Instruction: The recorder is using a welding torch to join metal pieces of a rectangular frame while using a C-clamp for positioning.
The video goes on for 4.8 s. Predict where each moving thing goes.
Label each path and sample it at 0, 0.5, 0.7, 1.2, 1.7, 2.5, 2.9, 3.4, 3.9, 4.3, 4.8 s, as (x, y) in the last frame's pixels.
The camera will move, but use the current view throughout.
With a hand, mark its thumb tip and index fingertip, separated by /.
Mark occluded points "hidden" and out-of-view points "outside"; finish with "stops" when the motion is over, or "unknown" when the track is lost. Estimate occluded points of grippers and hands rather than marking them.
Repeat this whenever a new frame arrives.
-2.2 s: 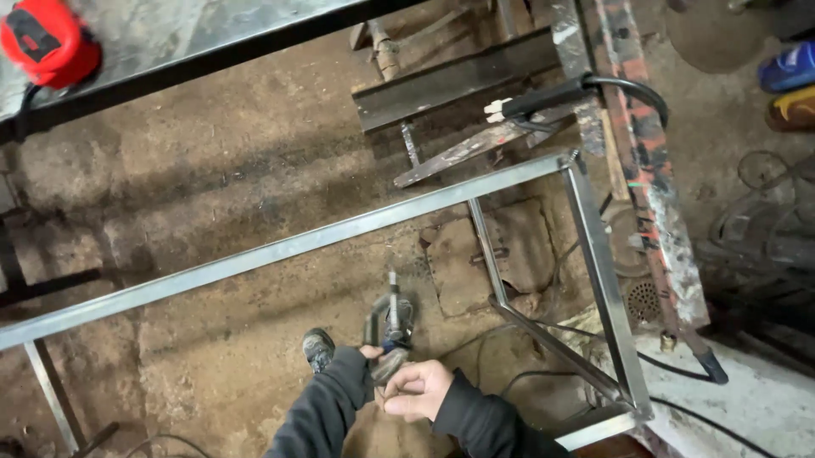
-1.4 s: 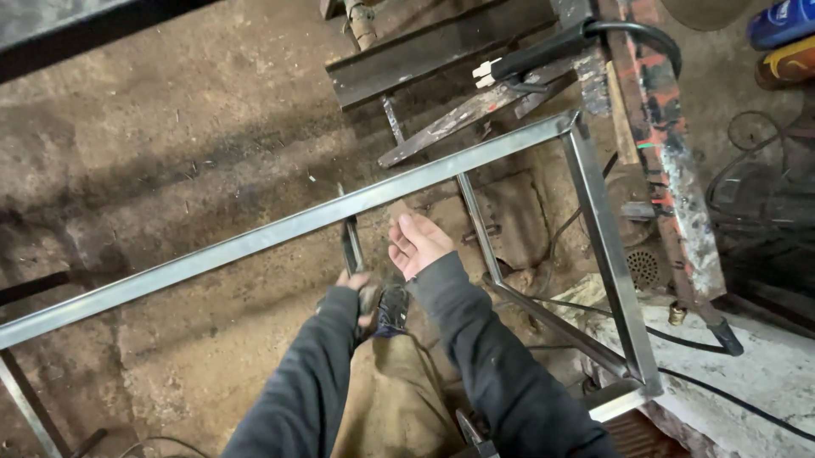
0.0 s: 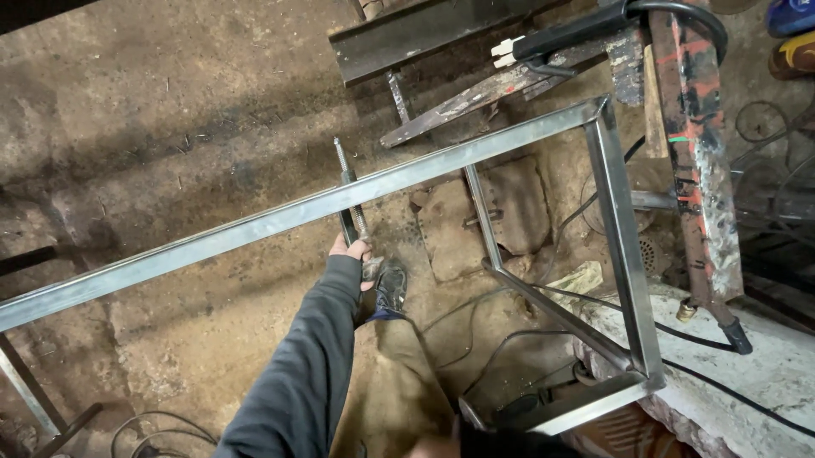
steel C-clamp: (350, 201) (352, 193) (343, 183) (367, 155) (380, 136) (378, 131) (367, 92) (379, 98) (385, 117) (379, 115) (376, 110)
small flat metal tab: hidden hidden hidden (414, 206) (414, 207) (412, 215) (424, 229) (438, 244) (411, 196) (402, 193) (400, 187)
left hand: (366, 243)/(360, 235) (367, 236)/(361, 228) (366, 227)/(358, 217) (387, 193)/(389, 202) (402, 170)/(396, 160) (388, 169)/(382, 154) (367, 139)/(363, 119) (389, 145)/(386, 118) (398, 159)/(392, 137) (396, 158)/(390, 138) (394, 152)/(387, 134)

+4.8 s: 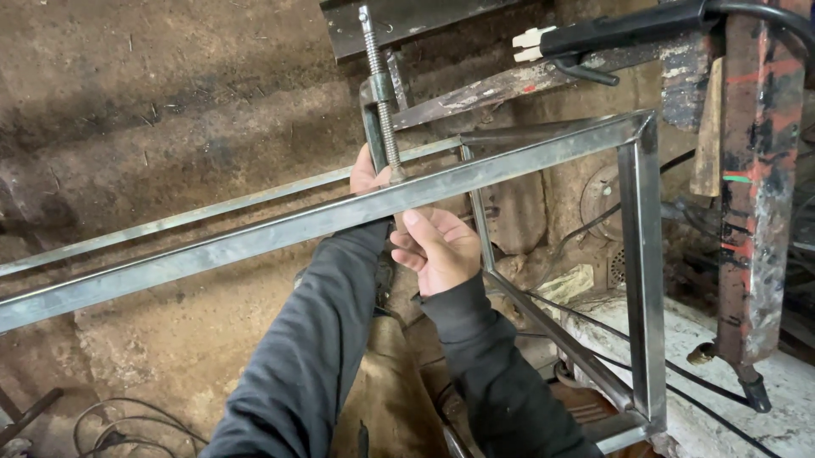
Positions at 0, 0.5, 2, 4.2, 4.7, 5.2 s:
right hand: (416, 216)/(413, 214) (411, 214)/(407, 215) (413, 215)/(410, 216) (356, 28)/(366, 30) (351, 29)/(373, 50) unknown

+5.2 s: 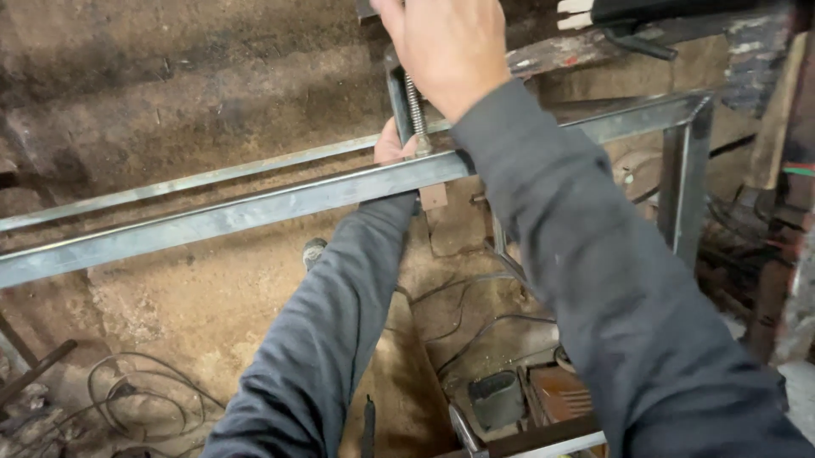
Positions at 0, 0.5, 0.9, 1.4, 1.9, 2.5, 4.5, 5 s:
steel C-clamp: (405, 97) (379, 70) (342, 69) (412, 55) outside stops
small flat metal tab: (433, 196) (439, 177) (469, 173) (524, 157) (507, 154) (479, 160) outside outside
black and white welding electrode holder: (656, 8) (656, 8) (656, 8) (656, 8) (656, 8) (656, 8) outside outside
left hand: (417, 136)/(410, 112) (428, 122)/(423, 104) (432, 118)/(439, 106) (481, 155)/(484, 112) (459, 158)/(469, 146) (366, 240)/(372, 235) unknown

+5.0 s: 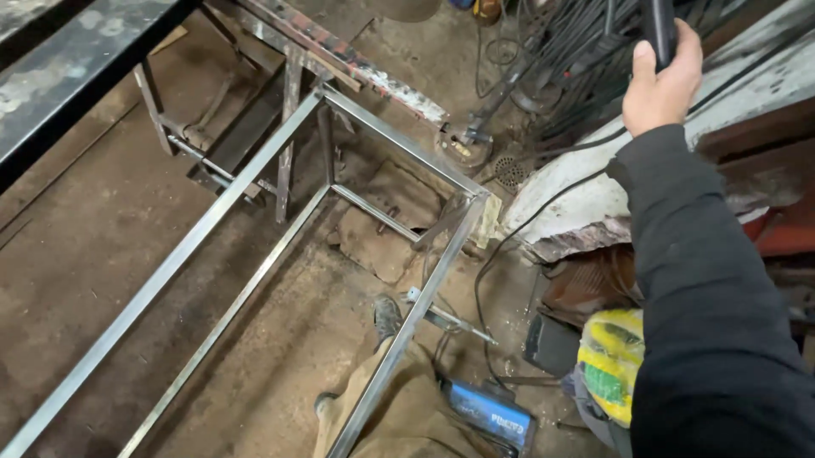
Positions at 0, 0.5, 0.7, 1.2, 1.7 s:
black and white welding electrode holder: (658, 28) (629, 119) (615, 157) (730, 285) (760, 322)
right hand: (641, 46)/(667, 19) (623, 136)/(638, 110) (634, 197)/(651, 176) (714, 332)/(732, 330) (723, 388)/(699, 390)

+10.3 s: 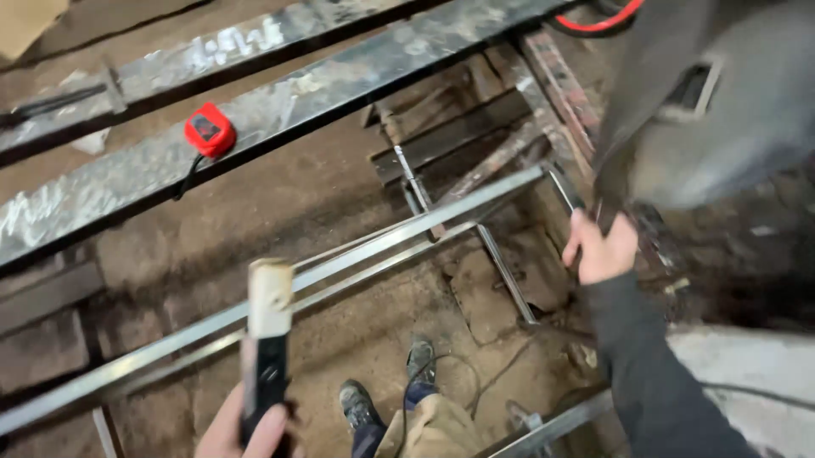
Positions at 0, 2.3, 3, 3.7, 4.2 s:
black and white welding electrode holder: (266, 363) hidden (300, 350) (346, 330) (329, 341)
dark handheld welding shield: (707, 95) hidden (570, 300) (591, 276) (493, 301)
right hand: (580, 214)/(581, 228) (438, 262)/(446, 225) (499, 387)/(496, 410) (497, 373)/(477, 375) (448, 392)/(437, 407)

